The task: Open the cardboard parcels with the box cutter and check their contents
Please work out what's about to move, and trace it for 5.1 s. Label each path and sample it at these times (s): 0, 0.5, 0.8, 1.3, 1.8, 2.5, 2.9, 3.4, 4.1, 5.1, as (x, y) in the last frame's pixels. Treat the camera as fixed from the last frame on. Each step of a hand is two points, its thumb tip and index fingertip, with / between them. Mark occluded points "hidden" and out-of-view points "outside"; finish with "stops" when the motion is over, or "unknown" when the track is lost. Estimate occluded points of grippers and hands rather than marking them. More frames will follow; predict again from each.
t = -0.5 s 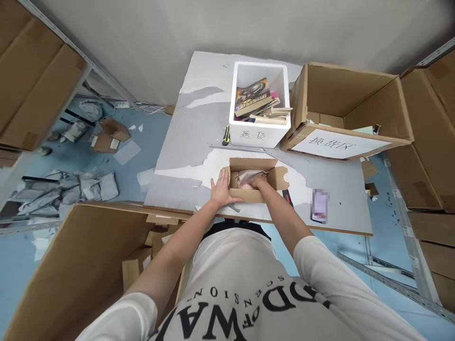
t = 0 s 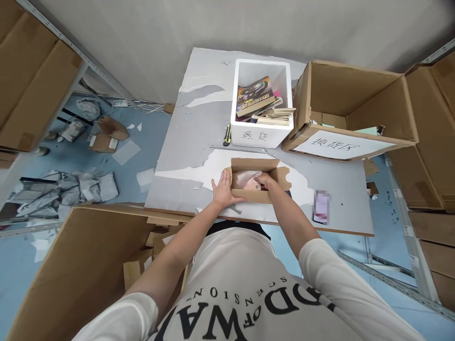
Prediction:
small brown cardboard box: (255, 180) (255, 175) (253, 166) stops
white foam wrapping sleeve: (248, 179) (265, 181) (282, 183) (282, 208) (276, 227) (251, 230) (208, 197) (208, 209) stops
small pink book: (251, 184) (265, 179) (276, 175) (265, 177) (256, 185) (252, 190) (265, 187) (269, 187) (271, 201) (271, 195)
left hand: (243, 199)/(230, 172) (245, 190)/(230, 166) (246, 182)/(232, 158) (265, 193)/(272, 186) (252, 190)/(253, 184) (237, 193)/(241, 190) (198, 180)/(200, 179) (208, 184)/(186, 180) (252, 208)/(247, 198) (258, 211)/(256, 206)

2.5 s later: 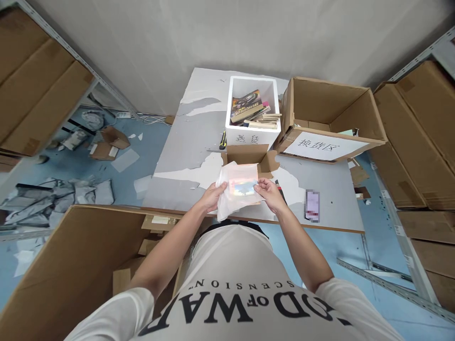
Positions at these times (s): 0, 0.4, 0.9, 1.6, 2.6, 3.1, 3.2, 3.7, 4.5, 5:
white foam wrapping sleeve: (233, 189) (202, 177) (201, 186) (201, 186) (201, 186) (201, 186) (201, 186) (201, 186) (193, 178) (199, 178)
small pink book: (244, 183) (255, 180) (259, 180) (260, 191) (260, 187) (258, 181) (253, 177) (249, 180) (254, 104) (246, 99)
left hand: (229, 182)/(233, 183) (194, 176)/(196, 176) (204, 181)/(184, 177) (243, 196)/(239, 190) (248, 199)/(247, 197) (242, 189)/(240, 186) (244, 192)/(244, 189) (243, 195)/(244, 201) (214, 185)/(209, 184) (203, 193)/(200, 184)
right hand: (254, 186)/(256, 183) (264, 182)/(267, 181) (268, 183)/(270, 183) (276, 178)/(271, 172) (266, 168)/(264, 168) (271, 162)/(265, 163) (269, 159)/(264, 159) (259, 165)/(255, 165) (256, 103)/(257, 101) (286, 170)/(286, 166)

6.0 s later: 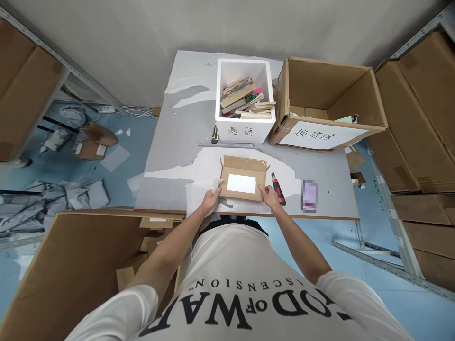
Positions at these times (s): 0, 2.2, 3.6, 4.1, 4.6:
red and black box cutter: (278, 189) (275, 184) (236, 179) (266, 182) (285, 186)
white foam wrapping sleeve: (204, 194) (220, 200) hidden (233, 204) (235, 206)
left hand: (222, 189)/(222, 192) (230, 185)/(221, 183) unknown
right hand: (260, 186)/(263, 192) (272, 188)/(276, 186) (241, 184)/(232, 179) (277, 185)/(259, 183) (301, 194)/(285, 184)

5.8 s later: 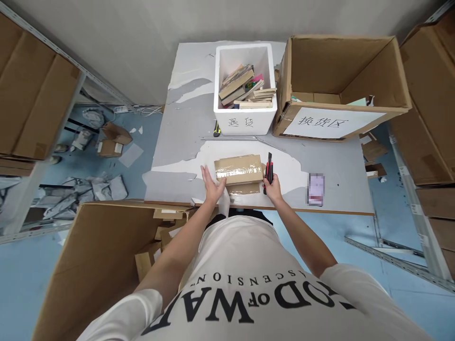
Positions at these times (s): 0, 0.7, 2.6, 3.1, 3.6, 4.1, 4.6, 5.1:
small brown cardboard box: (239, 172) (246, 173) (291, 191) (320, 276) (269, 231) stops
red and black box cutter: (269, 170) (272, 176) hidden (281, 183) stops
white foam wrapping sleeve: (222, 199) (220, 187) (245, 178) (301, 242) hidden hidden hidden hidden
left hand: (226, 179)/(208, 167) (231, 185)/(221, 166) (255, 192)/(249, 178) (311, 237)/(308, 247) (304, 217)/(303, 215) (234, 179)/(229, 158) (176, 215)/(163, 199) (107, 302)/(96, 289)
right hand: (263, 179)/(266, 174) (271, 184)/(274, 171) (316, 228)/(316, 215) (364, 333)/(348, 306) (346, 268)/(339, 254) (297, 181)/(302, 166) (225, 174)/(224, 156) (144, 235)/(144, 211)

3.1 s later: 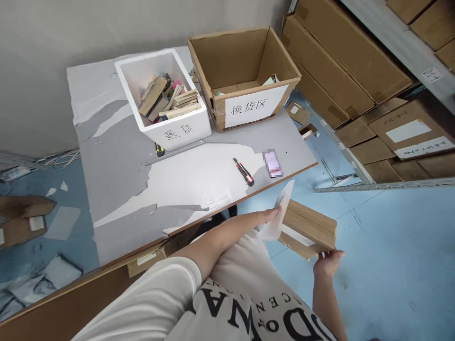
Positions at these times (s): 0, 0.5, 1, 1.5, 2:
small brown cardboard box: (307, 230) (256, 218) stops
left hand: (282, 204)/(284, 214) (269, 191)/(270, 189) (187, 189)/(176, 171) (136, 260)/(115, 252) outside
right hand: (343, 253)/(328, 240) (313, 213)/(307, 205) (247, 163)/(248, 149) (177, 188)/(170, 171) (104, 308)/(95, 280)

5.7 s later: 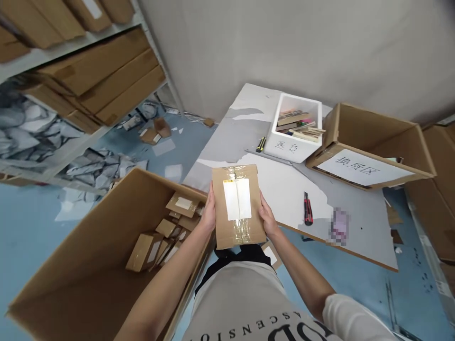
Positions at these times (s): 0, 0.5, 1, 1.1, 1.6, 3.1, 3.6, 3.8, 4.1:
taped cardboard parcel with white label: (238, 206) (289, 184) (292, 182) (291, 182) (290, 184) (285, 182) (288, 182) (284, 183) (282, 184)
right hand: (261, 206)/(258, 188) (310, 189)/(304, 182) (312, 186)/(307, 180) (311, 185)/(306, 180) (311, 215)/(310, 210) (312, 182)/(308, 178) (307, 206)/(311, 201) unknown

